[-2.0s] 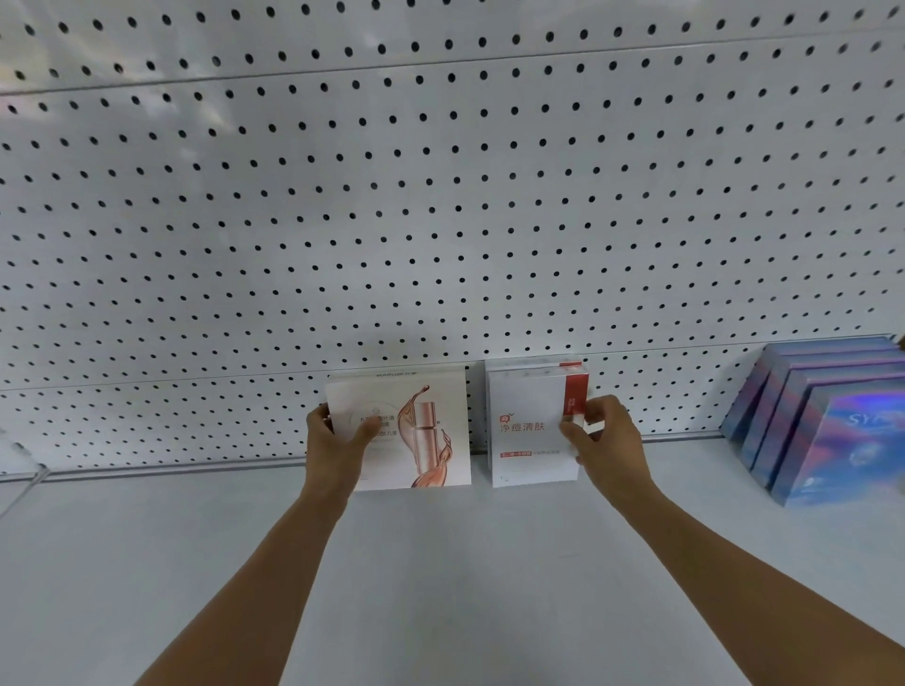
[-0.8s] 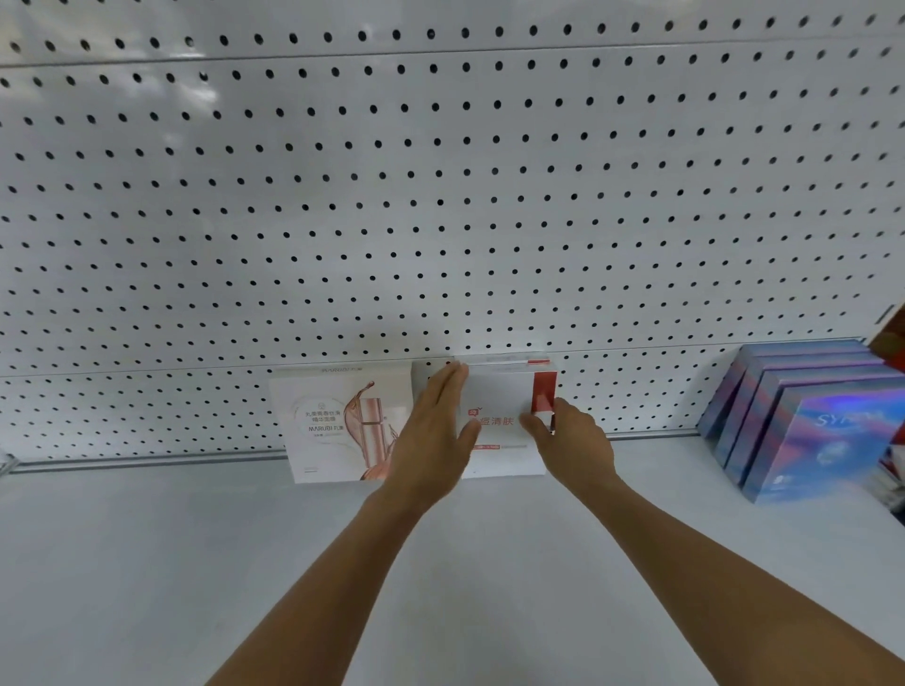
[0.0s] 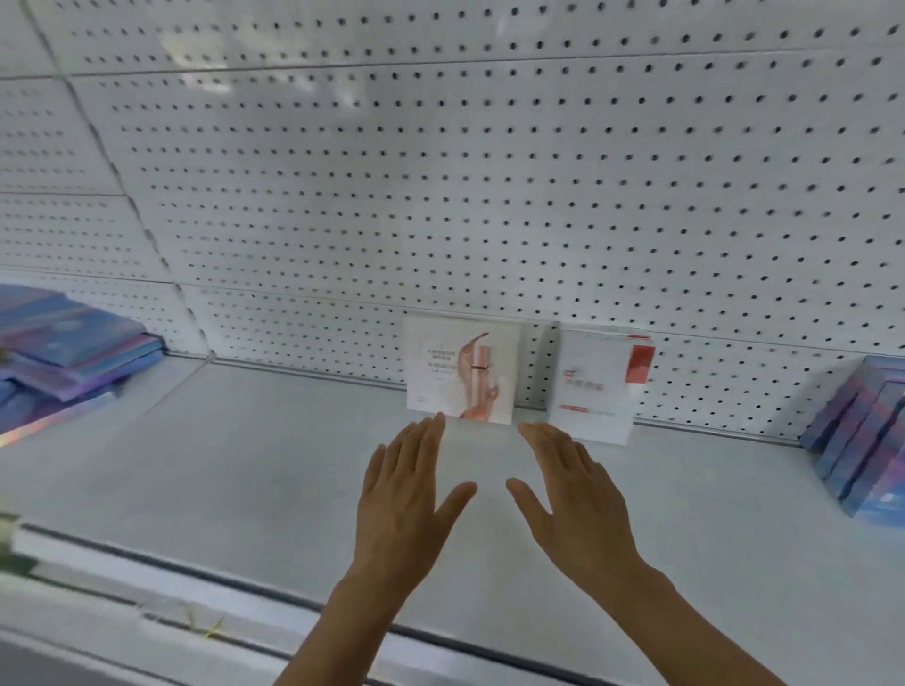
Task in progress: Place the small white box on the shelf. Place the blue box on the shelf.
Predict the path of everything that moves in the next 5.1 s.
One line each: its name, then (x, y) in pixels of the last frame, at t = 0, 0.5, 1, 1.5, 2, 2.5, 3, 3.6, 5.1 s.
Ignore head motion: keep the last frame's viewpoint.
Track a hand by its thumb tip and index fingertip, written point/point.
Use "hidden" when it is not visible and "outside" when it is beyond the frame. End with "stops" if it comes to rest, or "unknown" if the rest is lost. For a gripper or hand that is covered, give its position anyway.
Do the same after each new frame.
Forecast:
holographic blue SYRINX box: hidden outside outside outside outside outside outside outside (495, 456)
holographic blue SYRINX box: (74, 337) (74, 337) (74, 337) (74, 337) (57, 331) (10, 326) outside outside (549, 490)
left hand: (464, 480)/(427, 423) (58, 536)/(56, 472) outside outside outside outside outside outside (501, 447)/(494, 425)
right hand: (496, 487)/(513, 433) (162, 512)/(180, 469) outside/(8, 414) (13, 359)/(18, 361) (57, 333)/(98, 332) (21, 327)/(75, 332) (22, 334)/(32, 338) (33, 386)/(57, 376) (611, 517)/(629, 502)

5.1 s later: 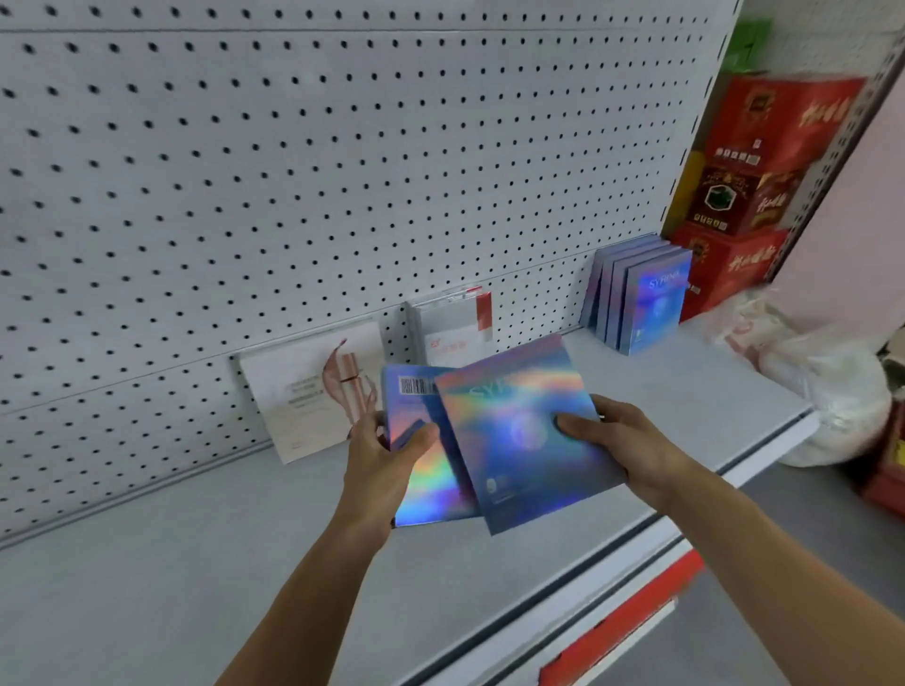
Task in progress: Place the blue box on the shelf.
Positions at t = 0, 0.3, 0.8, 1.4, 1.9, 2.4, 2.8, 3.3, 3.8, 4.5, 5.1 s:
holographic blue SYRINX box: (428, 446) (487, 421) (603, 380) (638, 370) (644, 362) (654, 342) (669, 337) (670, 323) (658, 323) (664, 315) (664, 315)
holographic blue SYRINX box: (529, 431) (611, 364) (724, 314) (724, 290) (878, 208) (878, 208) (878, 208) (878, 208) (878, 208) hidden hidden
left hand: (436, 433)/(420, 416) (476, 400)/(458, 395) (597, 362)/(579, 365) (645, 346)/(618, 354) (651, 342)/(631, 348) (623, 336)/(624, 353) (660, 339)/(647, 343) (703, 291)/(678, 274) (704, 288)/(675, 265) (633, 412)/(566, 396) outside
right hand: (555, 430)/(551, 414) (631, 376)/(622, 362) (703, 337)/(692, 323) (683, 314)/(691, 307) (715, 351)/(691, 326) (707, 301)/(709, 295) (727, 286)/(723, 293) (710, 290)/(710, 281) (698, 293)/(694, 273) (651, 403)/(632, 366) outside/(144, 633)

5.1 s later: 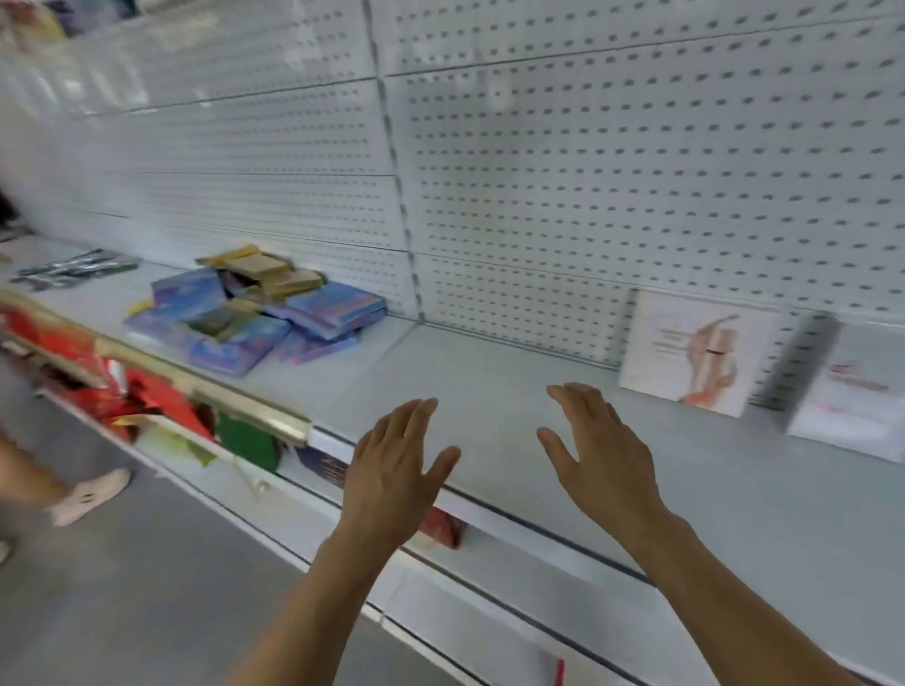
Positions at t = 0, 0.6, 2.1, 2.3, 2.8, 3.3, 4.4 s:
holographic blue SYRINX box: (337, 301) (337, 301) (386, 317) (393, 335) (465, 413) (781, 565) outside
holographic blue SYRINX box: (328, 327) (328, 327) (299, 315) (308, 328) (421, 382) (630, 490) (865, 466)
left hand: (447, 440)/(425, 394) (284, 336)/(276, 320) (277, 308)/(282, 308) (293, 305)/(296, 313) (416, 355)/(422, 361) (613, 433)/(610, 442) (828, 405)/(824, 415)
right hand: (534, 423)/(543, 383) (347, 326)/(353, 311) (385, 279)/(392, 288) (395, 284)/(406, 305) (490, 338)/(504, 349) (857, 470)/(849, 486) outside

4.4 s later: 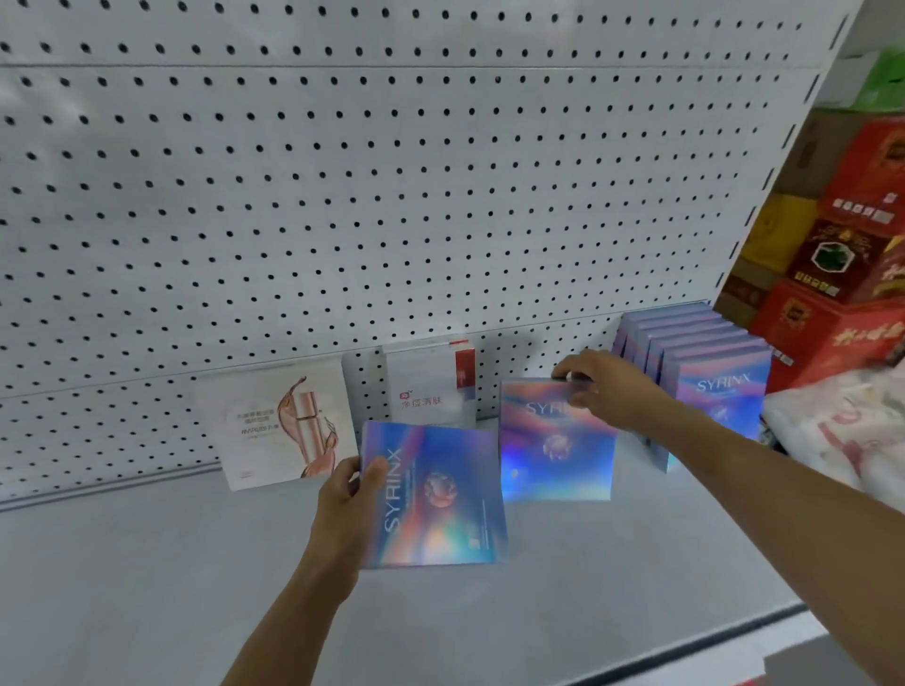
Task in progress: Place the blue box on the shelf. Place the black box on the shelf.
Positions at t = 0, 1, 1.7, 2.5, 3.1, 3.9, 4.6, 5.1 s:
holographic blue SYRINX box: (557, 440) (589, 336) (589, 336) (589, 336) hidden hidden hidden hidden
holographic blue SYRINX box: (434, 494) (525, 451) (557, 396) (547, 391) stops
left hand: (387, 455)/(390, 464) (506, 400)/(505, 403) (561, 389)/(529, 346) (563, 430)/(514, 382) outside outside outside outside
right hand: (571, 397)/(556, 378) (554, 430)/(546, 407) (584, 403)/(588, 389) (589, 436)/(586, 391) outside/(334, 644) outside outside outside

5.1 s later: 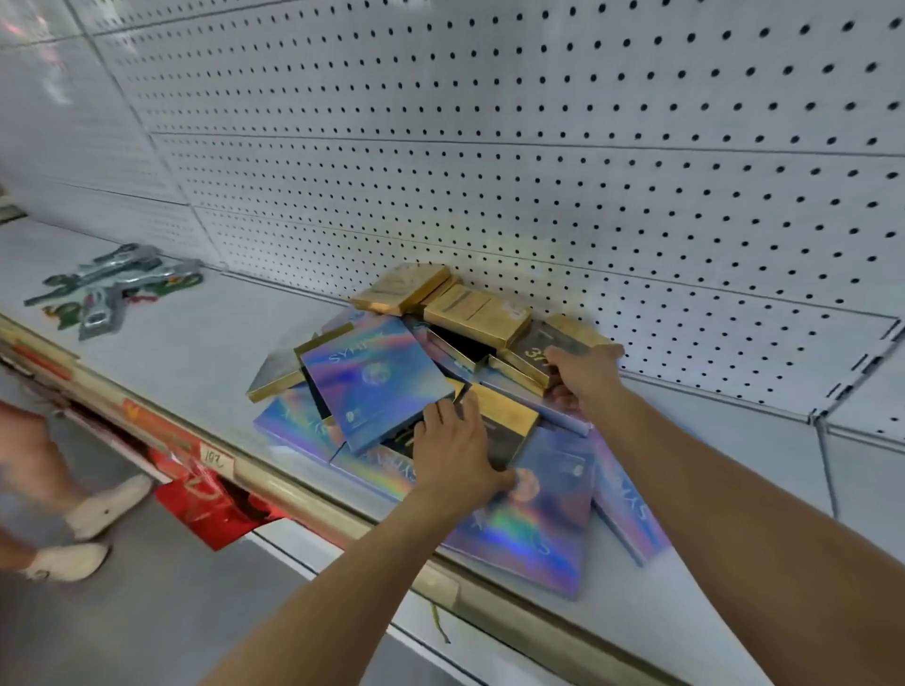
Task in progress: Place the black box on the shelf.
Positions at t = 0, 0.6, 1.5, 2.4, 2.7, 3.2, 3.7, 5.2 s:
black and gold 377 box: (488, 429) (537, 436) outside outside outside outside outside outside
black and gold 377 box: (554, 351) (671, 413) outside outside outside outside outside outside
left hand: (524, 472)/(465, 384) (568, 480)/(524, 397) outside outside outside outside outside outside
right hand: (548, 349)/(589, 352) (692, 436)/(688, 435) outside outside outside outside outside outside

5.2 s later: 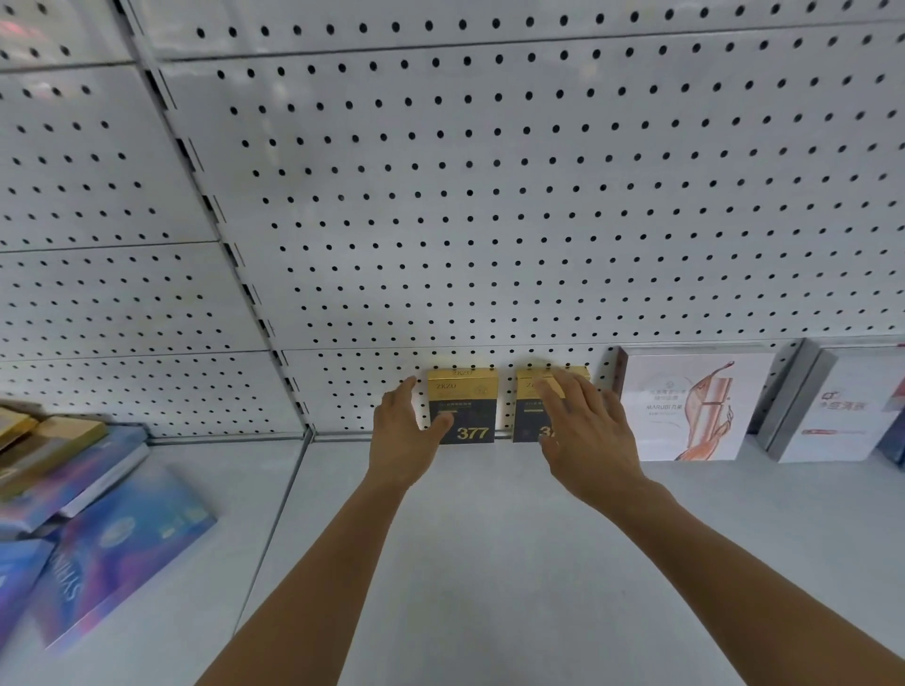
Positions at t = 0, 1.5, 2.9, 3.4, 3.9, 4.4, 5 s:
black and gold 377 box: (549, 405) hidden hidden (546, 384) stops
black and gold 377 box: (45, 451) (45, 451) (57, 505) (252, 541) (505, 521) (553, 436) (552, 424)
gold-backed 377 box: (11, 426) (11, 426) outside (181, 508) (381, 490) (420, 474) (432, 466)
left hand: (446, 414)/(412, 380) outside outside (57, 522)/(80, 527) (326, 501)/(342, 504) (380, 479)/(392, 482) (394, 469)/(405, 472)
right hand: (539, 432)/(539, 378) outside (86, 477)/(98, 463) (278, 493)/(292, 478) (527, 487)/(531, 457) (567, 410)/(561, 388) (575, 409)/(571, 379)

